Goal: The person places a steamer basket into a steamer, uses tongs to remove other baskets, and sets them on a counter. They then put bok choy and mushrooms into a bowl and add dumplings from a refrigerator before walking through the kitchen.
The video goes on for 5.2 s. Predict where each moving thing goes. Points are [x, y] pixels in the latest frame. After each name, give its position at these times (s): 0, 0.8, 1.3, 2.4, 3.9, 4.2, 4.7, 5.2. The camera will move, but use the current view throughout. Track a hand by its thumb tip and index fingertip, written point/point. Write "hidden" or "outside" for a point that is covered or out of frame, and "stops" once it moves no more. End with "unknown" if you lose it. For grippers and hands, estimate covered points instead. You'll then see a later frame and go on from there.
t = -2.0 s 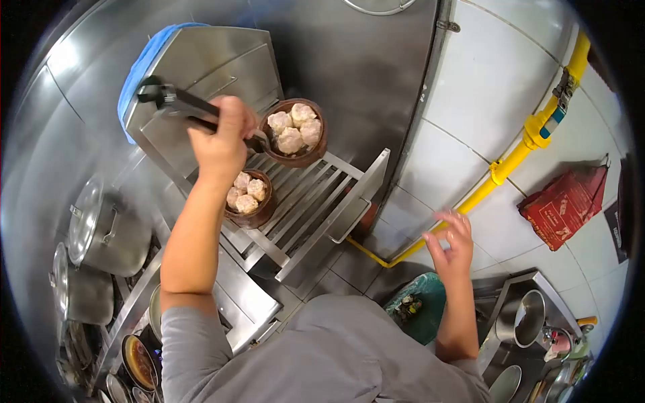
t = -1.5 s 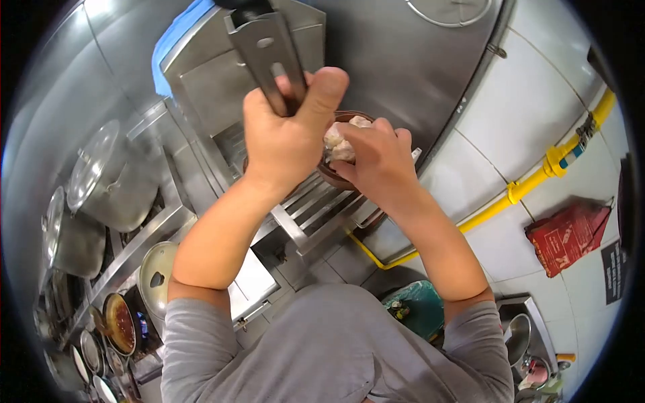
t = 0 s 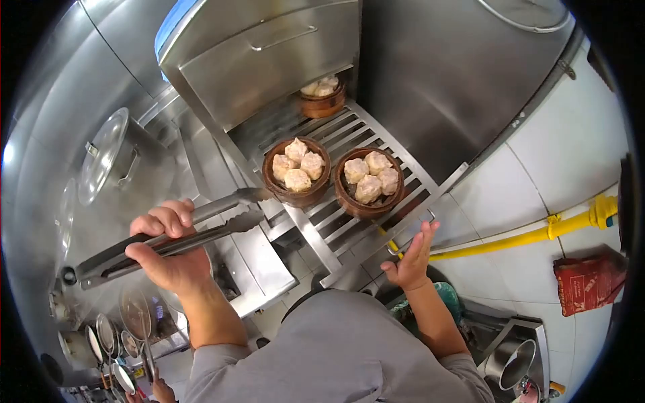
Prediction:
metal tongs: [171, 240] [219, 128] [326, 68] [177, 286] [190, 299] [169, 306] [222, 248] [568, 313]
bamboo steamer basket of dumplings: [321, 96] [321, 96] [336, 101] hidden hidden hidden hidden hidden
steel steamer drawer: [358, 207] [358, 207] [358, 207] [295, 156] hidden [317, 164] stops
steel steamer drawer: outside outside outside outside [370, 124] [312, 79] [275, 39] [275, 39]
left hand: [127, 249]/[164, 223] [234, 89]/[253, 90] [348, 71]/[342, 69] [192, 284]/[196, 272] [196, 298]/[203, 288] [174, 297]/[179, 284] [252, 260]/[250, 235] [573, 308]/[585, 289]
right hand: [379, 264]/[418, 228] [378, 266]/[417, 230] [382, 265]/[416, 228] [289, 140]/[301, 102] [421, 160]/[421, 150] [336, 75]/[344, 76] [305, 71]/[298, 58] [378, 388]/[384, 386]

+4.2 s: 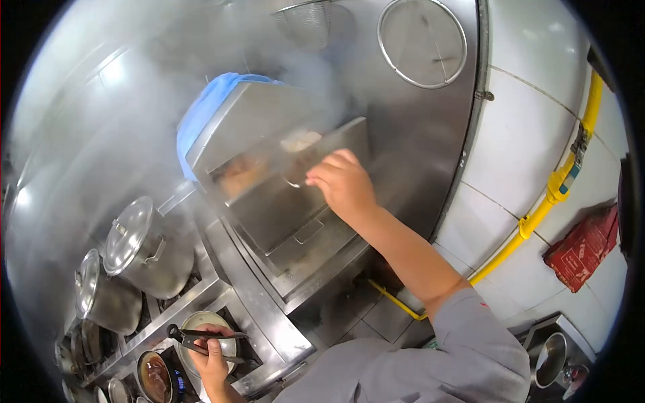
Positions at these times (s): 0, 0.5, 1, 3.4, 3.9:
metal tongs: [207, 343] [252, 291] [552, 281] hidden hidden
steel steamer drawer: [297, 181] [271, 152] [271, 152] hidden hidden
left hand: [212, 334]/[215, 328] [273, 297]/[271, 284] [554, 274]/[559, 253] unknown
right hand: [311, 176]/[316, 176] [294, 173]/[288, 164] outside unknown

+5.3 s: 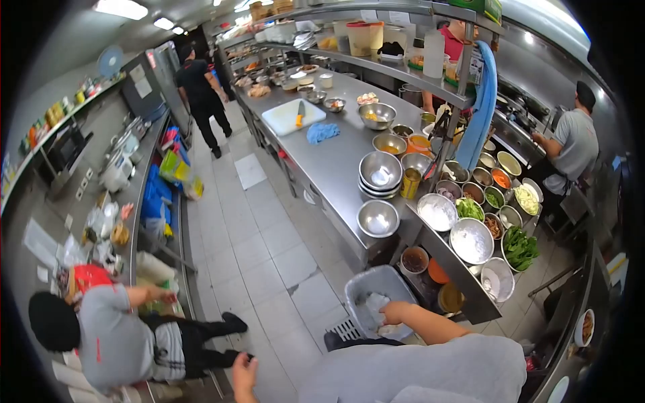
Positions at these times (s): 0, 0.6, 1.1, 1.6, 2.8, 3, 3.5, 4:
steel mixing bowl: [380, 169] [380, 169] [380, 169] [380, 169] [380, 169] [380, 169] [378, 162] [333, 149]
left hand: [256, 358]/[247, 352] [222, 294]/[219, 293] [217, 211]/[215, 211] [228, 212]/[225, 213] [254, 166]/[254, 166] [256, 173]/[256, 175] [277, 175]/[279, 175] [323, 138]/[328, 147]
right hand: [383, 323]/[379, 310] [311, 253]/[314, 242] [279, 186]/[285, 172] [320, 120]/[327, 118] [295, 180]/[307, 172] [319, 177]/[329, 173] [361, 156]/[364, 156] [323, 153]/[324, 149]

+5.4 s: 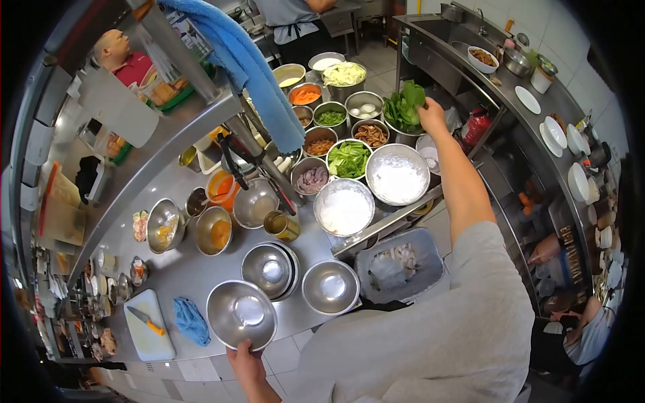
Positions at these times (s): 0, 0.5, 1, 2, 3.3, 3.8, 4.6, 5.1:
steel mixing bowl: [242, 315] [282, 263] [259, 358] [206, 329] stops
bok choy: [411, 101] [291, 212] [249, 356] [204, 339] stops
peeled boiled egg: hidden hidden hidden hidden outside [139, 348] [138, 339] [141, 339]
orange-handled knife: [146, 319] [146, 319] [146, 319] [146, 319] [140, 319] [149, 336] [150, 345] [146, 356]
left hand: [247, 338]/[236, 326] [282, 289]/[273, 274] [270, 377]/[258, 373] [224, 365]/[230, 356] outside [140, 350]/[137, 345] [141, 341]/[138, 338] [142, 340]/[140, 337]
right hand: [417, 102]/[421, 97] [306, 205]/[299, 191] [357, 104]/[350, 99] [263, 293]/[262, 280] [149, 340]/[141, 328] [151, 356]/[151, 348] [158, 367]/[152, 355] [159, 381]/[149, 370]

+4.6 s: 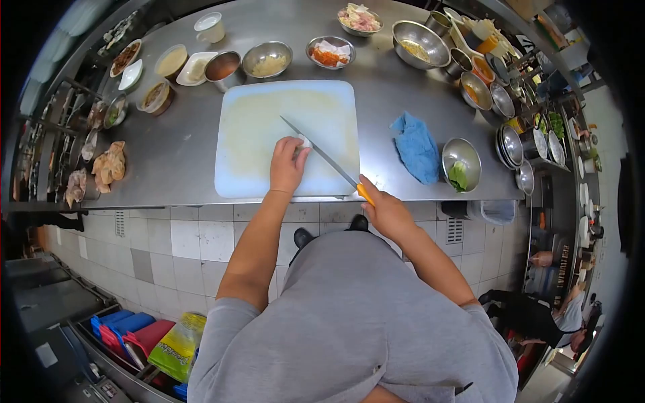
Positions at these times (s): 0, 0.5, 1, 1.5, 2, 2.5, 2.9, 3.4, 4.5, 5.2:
steel mixing bowl: [461, 164] [461, 164] [461, 164] [461, 164] [461, 164] [461, 164] [460, 166] [471, 169] [561, 226] [571, 223]
bok choy: [458, 175] [458, 175] [458, 175] [458, 175] [458, 175] [458, 175] [463, 180] [471, 183] [561, 232] [571, 230]
peeled boiled egg: [302, 142] [303, 144] [308, 142] [324, 142] [407, 155] [467, 168] [467, 168] [467, 168] [562, 222] [570, 221]
orange-handled knife: [330, 161] [348, 175] [333, 169] [365, 142] [331, 122] [328, 128] stops
left hand: [308, 148]/[301, 141] [307, 147]/[302, 141] [308, 146]/[304, 141] [327, 142]/[319, 118] [326, 161]/[329, 149] [464, 160]/[466, 153] [451, 167]/[449, 165] [459, 175]/[457, 174] [562, 220]/[560, 218] [570, 227]/[567, 225]
right hand: [366, 202]/[363, 177] [400, 227]/[388, 202] [386, 213]/[371, 189] [406, 191]/[399, 163] [383, 175]/[384, 150] [491, 216]/[497, 208] [464, 231]/[470, 222] [443, 310]/[444, 313] [544, 273]/[543, 275] [579, 241]/[580, 240]

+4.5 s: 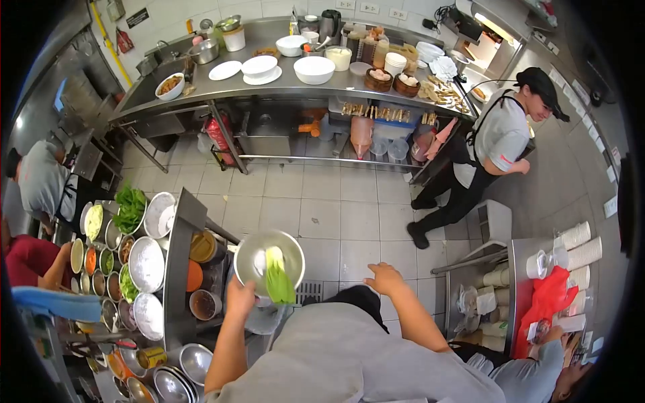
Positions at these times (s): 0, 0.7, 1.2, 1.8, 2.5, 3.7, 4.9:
steel mixing bowl: [269, 264] [278, 179] [299, 254] [326, 396] outside hidden hidden
bok choy: [278, 276] [291, 182] [308, 244] [331, 385] outside hidden hidden
peeled boiled egg: [260, 262] [274, 185] [305, 262] [332, 399] outside hidden hidden
left hand: [252, 280]/[252, 272] [281, 195]/[280, 197] [317, 263]/[311, 268] [345, 394]/[341, 392] outside unknown
right hand: [365, 281]/[370, 265] [330, 105]/[328, 100] [312, 189]/[299, 189] [323, 365]/[309, 380] outside unknown

